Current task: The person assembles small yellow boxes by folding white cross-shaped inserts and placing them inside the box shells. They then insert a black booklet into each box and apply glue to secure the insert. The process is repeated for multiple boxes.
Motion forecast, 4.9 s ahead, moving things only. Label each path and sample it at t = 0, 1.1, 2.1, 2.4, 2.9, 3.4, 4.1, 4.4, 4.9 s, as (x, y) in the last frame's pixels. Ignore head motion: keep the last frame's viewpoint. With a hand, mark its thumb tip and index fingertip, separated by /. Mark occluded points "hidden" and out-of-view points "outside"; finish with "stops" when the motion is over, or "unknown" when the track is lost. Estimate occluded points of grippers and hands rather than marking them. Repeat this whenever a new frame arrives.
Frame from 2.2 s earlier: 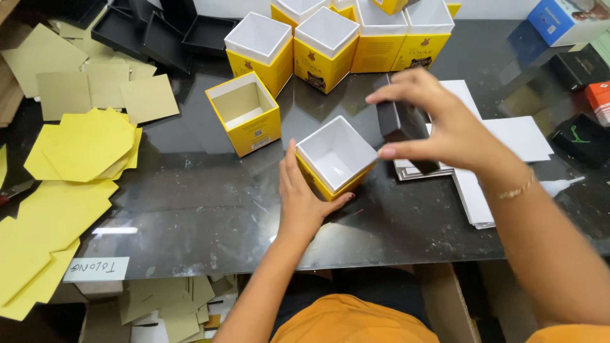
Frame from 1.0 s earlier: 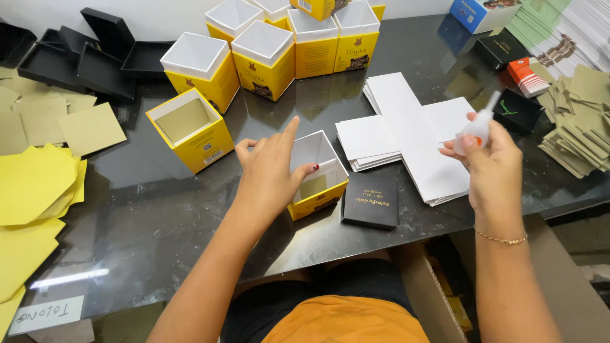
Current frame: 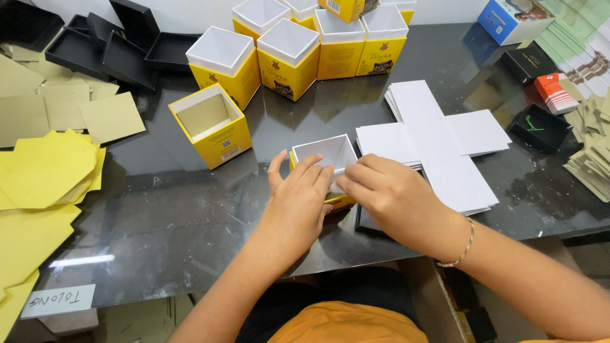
yellow box with white liner: (324, 171) (328, 170) (306, 176) (304, 170) (311, 198) (311, 196) (303, 189) (295, 184) (295, 186)
small glue bottle: (338, 185) (434, 165) (471, 188) (466, 187) (452, 191) (406, 197) (336, 188) (356, 181) (385, 170)
left hand: (328, 209)/(329, 170) (312, 206)/(322, 203) (265, 188)/(273, 188) (290, 209)/(297, 195) (276, 185)/(304, 168) (317, 219)/(327, 131) (305, 202)/(295, 151) (302, 230)/(289, 182) (301, 230)/(287, 192)
right hand: (350, 181)/(347, 184) (439, 171)/(441, 154) (477, 196)/(479, 181) (473, 194)/(472, 180) (459, 196)/(453, 182) (414, 203)/(410, 187) (347, 192)/(343, 181) (319, 196)/(312, 198) (327, 188)/(317, 199)

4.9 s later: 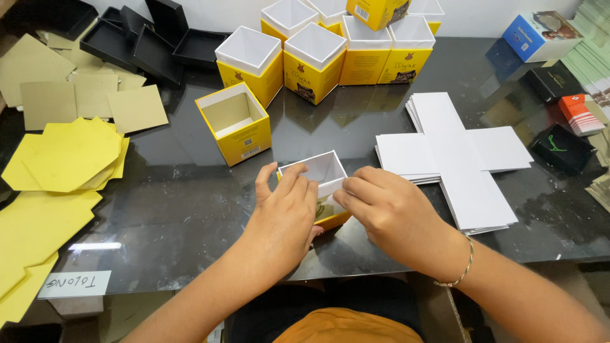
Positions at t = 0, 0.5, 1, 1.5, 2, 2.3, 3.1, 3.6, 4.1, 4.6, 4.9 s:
yellow box with white liner: (315, 189) (321, 190) (318, 179) (316, 170) (316, 170) (310, 163) (339, 160) (336, 164) (324, 3) stops
yellow box shell: (234, 123) (234, 123) (234, 123) (234, 123) (234, 123) (234, 123) (234, 123) (234, 123) (234, 123) (227, 119) (266, 148)
small glue bottle: (410, 181) (436, 173) (553, 185) (524, 189) stops
left hand: (319, 233)/(309, 194) (298, 229)/(309, 220) (317, 214)/(316, 206) (323, 202)/(338, 201) (320, 213)/(270, 133) (324, 212)/(277, 136) (357, 214)/(291, 149) (341, 216)/(297, 165) (332, 214)/(300, 175) (307, 203)/(284, 182) (281, 197)/(261, 167)
right hand: (353, 194)/(342, 203) (439, 181)/(438, 168) (540, 189)/(545, 180) (508, 194)/(520, 181) (402, 195)/(422, 151) (320, 202)/(321, 194) (320, 194)/(340, 184) (344, 193)/(352, 180) (349, 5)/(358, 1) (253, 130)/(243, 118) (296, 175)/(279, 173)

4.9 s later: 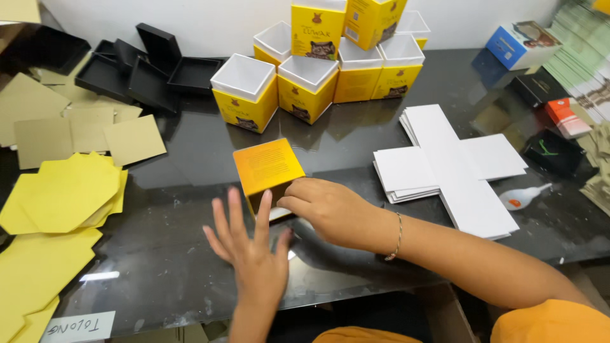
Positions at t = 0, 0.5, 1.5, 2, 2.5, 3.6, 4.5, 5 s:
yellow box shell: (270, 177) (297, 203) (342, 275) (342, 275) (342, 275) hidden (328, 222) (332, 224)
white cross-shaped insert: (451, 163) (452, 162) (380, 209) (340, 221) (376, 260) (354, 265) (471, 203) (413, 212)
left hand: (288, 226)/(267, 198) (258, 203)/(274, 178) (328, 240)/(289, 163) (302, 270)/(260, 212) (367, 301)/(314, 227) (348, 322)/(310, 262) (334, 254)/(351, 232) (325, 257)/(334, 245)
right hand: (302, 204)/(285, 203) (436, 193)/(459, 169) (452, 231)/(434, 215) (465, 250)/(451, 237) (411, 253)/(413, 204) (514, 342)/(413, 224) (511, 261)/(487, 200) (437, 255)/(444, 203)

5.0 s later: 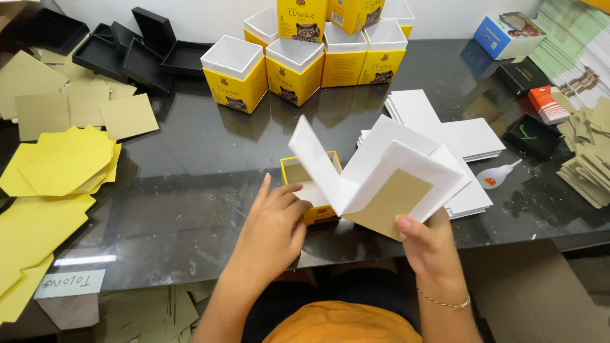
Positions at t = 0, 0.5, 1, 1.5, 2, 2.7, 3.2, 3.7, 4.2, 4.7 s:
yellow box shell: (309, 189) (318, 213) (318, 213) (318, 213) (318, 210) (315, 211) (313, 202) stops
white cross-shaped insert: (386, 181) (340, 150) (329, 156) (328, 158) (327, 160) (324, 160) (318, 152) stops
left hand: (300, 218)/(310, 207) (334, 192)/(290, 93) (323, 192)/(280, 101) (323, 193)/(278, 106) (313, 202)/(275, 118) (299, 199)/(278, 117) (314, 207)/(271, 152) (343, 208)/(272, 175) (341, 211)/(274, 172) (338, 214)/(275, 171)
right hand: (403, 216)/(414, 172) (341, 196)/(346, 141) (336, 190)/(340, 143) (338, 193)/(339, 147) (336, 192)/(339, 155) (338, 200)/(335, 149) (334, 209)/(342, 141) (329, 208)/(350, 139) (330, 206)/(350, 138) (332, 205)/(352, 143)

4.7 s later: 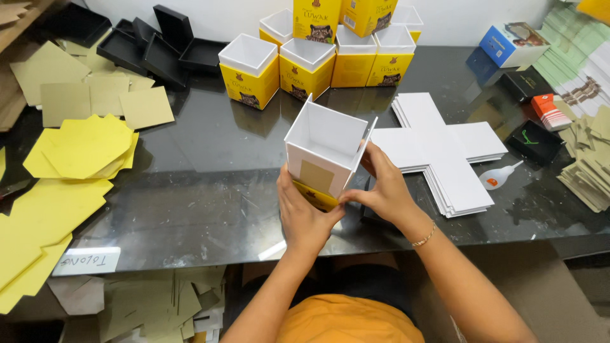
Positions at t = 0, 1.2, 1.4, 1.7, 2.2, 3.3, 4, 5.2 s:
black lid with gold lettering: (378, 213) (378, 213) (378, 213) (378, 213) (378, 213) (378, 213) hidden (321, 143)
white cross-shaped insert: (327, 149) (324, 156) (332, 157) (335, 147) (338, 149) (332, 189) (340, 168) hidden
left hand: (343, 207)/(284, 164) (341, 210)/(276, 167) (327, 213)/(269, 154) (338, 207)/(281, 156) (337, 209)/(283, 166) (316, 157)/(312, 118) (310, 174)/(320, 128) (293, 118)/(300, 91)
right hand: (338, 198)/(358, 140) (335, 201)/(343, 145) (344, 199)/(345, 149) (329, 197)/(383, 140) (334, 202)/(389, 140) (327, 161)/(311, 127) (359, 145)/(344, 118) (333, 204)/(298, 147)

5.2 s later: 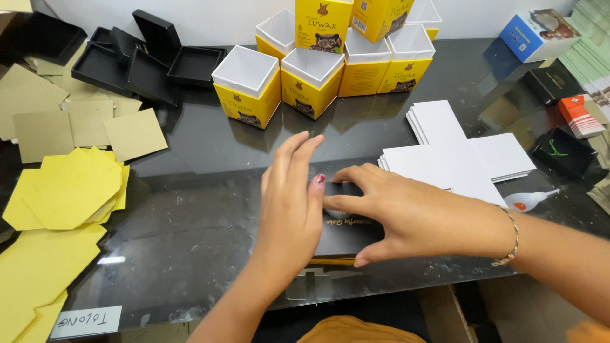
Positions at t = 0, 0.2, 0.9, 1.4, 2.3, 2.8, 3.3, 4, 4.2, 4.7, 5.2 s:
yellow box shell: (332, 261) (332, 261) (332, 261) hidden hidden (324, 255) (341, 259) (330, 255) (327, 254) (321, 245) (333, 227)
black lid with gold lettering: (348, 221) (336, 213) (342, 231) hidden hidden (340, 225) (351, 224) (345, 231) (342, 231) (332, 241) (409, 197)
left hand: (309, 176)/(316, 141) (297, 166)/(305, 143) (314, 160)/(313, 123) (404, 222)/(372, 214) (387, 217)/(370, 213) (328, 191)/(327, 183) (309, 186)/(319, 195) (340, 261)/(321, 214) (347, 268)/(304, 205) (350, 268)/(306, 202) (351, 259)/(289, 201)
right hand: (357, 267)/(315, 201) (351, 261)/(310, 196) (317, 236)/(281, 194) (309, 205)/(293, 190) (286, 221)/(268, 190) (336, 187)/(334, 188) (352, 182)/(340, 192) (370, 261)/(355, 193) (370, 256)/(356, 189) (329, 277)/(302, 238) (378, 201)/(377, 153)

